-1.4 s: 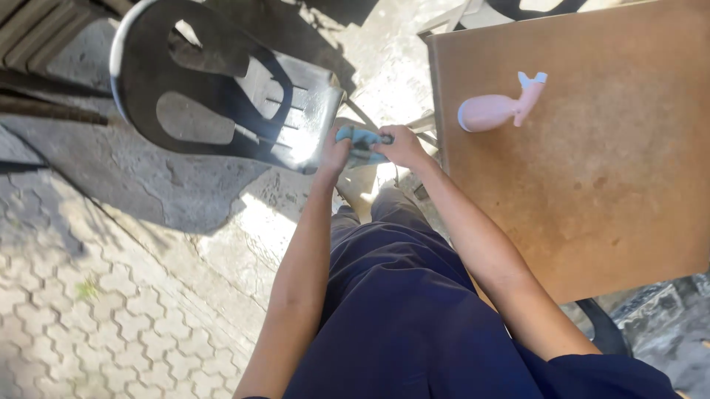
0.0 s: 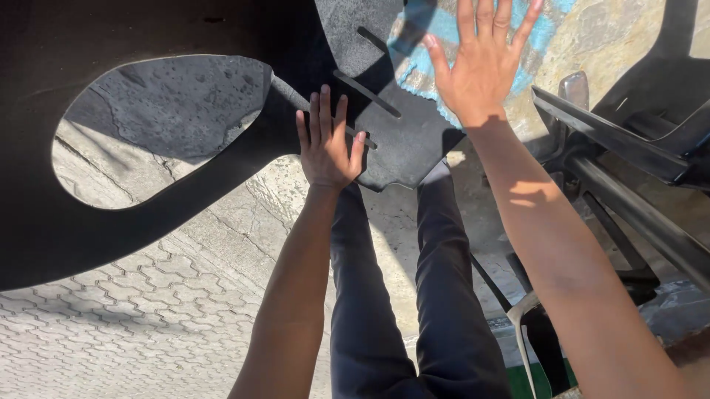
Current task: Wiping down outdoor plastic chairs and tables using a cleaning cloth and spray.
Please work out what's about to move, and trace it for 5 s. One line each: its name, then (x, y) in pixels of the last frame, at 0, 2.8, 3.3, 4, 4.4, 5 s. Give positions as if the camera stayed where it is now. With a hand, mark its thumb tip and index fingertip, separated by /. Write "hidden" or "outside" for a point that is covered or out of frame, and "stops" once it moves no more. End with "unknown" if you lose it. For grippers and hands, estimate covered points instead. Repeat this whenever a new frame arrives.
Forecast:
blue and grey striped cloth: (472, 50) (351, 86) (488, 40) outside (517, 12) (420, 172)
left hand: (364, 130)/(341, 94) (372, 134)/(348, 97) (400, 53)/(389, 17) outside outside outside
right hand: (422, 36)/outside (360, 144)/(353, 130) (460, 46)/outside outside (499, 10)/outside (410, 163)/(451, 165)

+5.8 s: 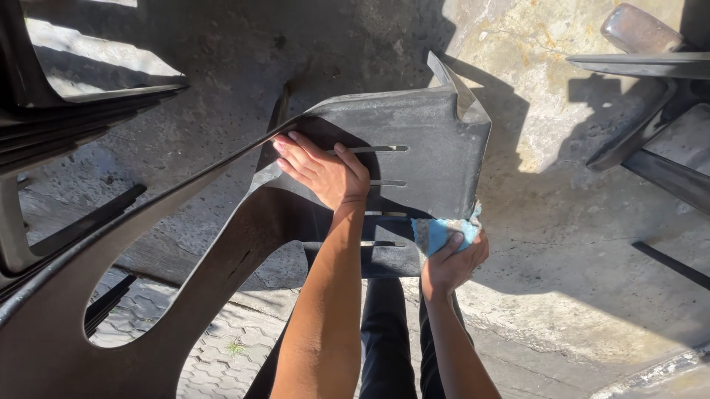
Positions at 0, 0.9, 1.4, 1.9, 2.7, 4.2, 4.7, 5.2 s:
blue and grey striped cloth: (446, 234) (388, 70) (416, 81) (423, 153) outside (284, 332) outside (275, 235)
black plastic chair: (294, 211) (294, 211) (294, 211) (294, 211) outside (232, 390) outside (194, 391)
left hand: (340, 144)/(294, 133) (350, 143)/(307, 134) (349, 143)/(306, 133) (338, 193)/(309, 171) outside outside outside outside
right hand: (462, 228)/(480, 223) (320, 94)/(339, 100) (364, 103)/(359, 86) (372, 198)/(348, 176) outside (269, 356)/(263, 334) outside (249, 213)/(268, 186)

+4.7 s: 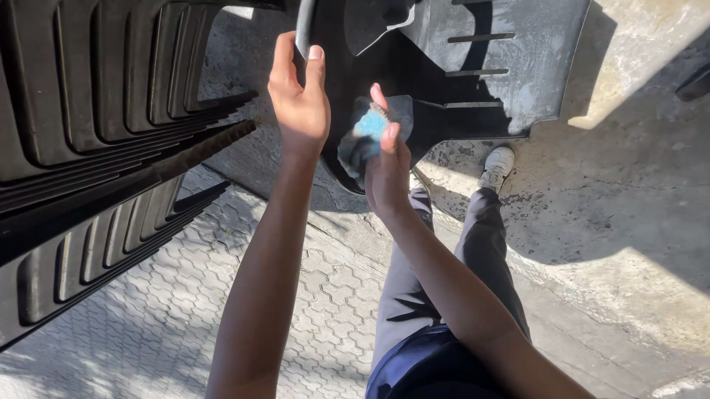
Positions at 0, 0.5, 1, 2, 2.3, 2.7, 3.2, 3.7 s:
blue and grey striped cloth: (372, 133) (397, 79) (404, 51) (425, 135) (426, 135) (350, 123) (377, 22) (331, 24)
black plastic chair: (422, 72) (407, 64) (419, 61) (424, 119) (423, 112) (434, 103) (414, 106) (428, 93)
left hand: (319, 49)/(313, 41) (309, 41)/(303, 32) (307, 45)/(308, 37) (335, 62)/(336, 69) (332, 58)/(335, 74) (315, 27)/(342, 40) (334, 58)/(333, 45) (333, 53)/(338, 70)
right hand: (382, 132)/(357, 114) (384, 49)/(397, 37) (384, 50)/(385, 26) (404, 136)/(417, 138) (416, 137)/(424, 142) (353, 151)/(347, 132) (402, 9)/(432, 8) (335, 66)/(358, 44)

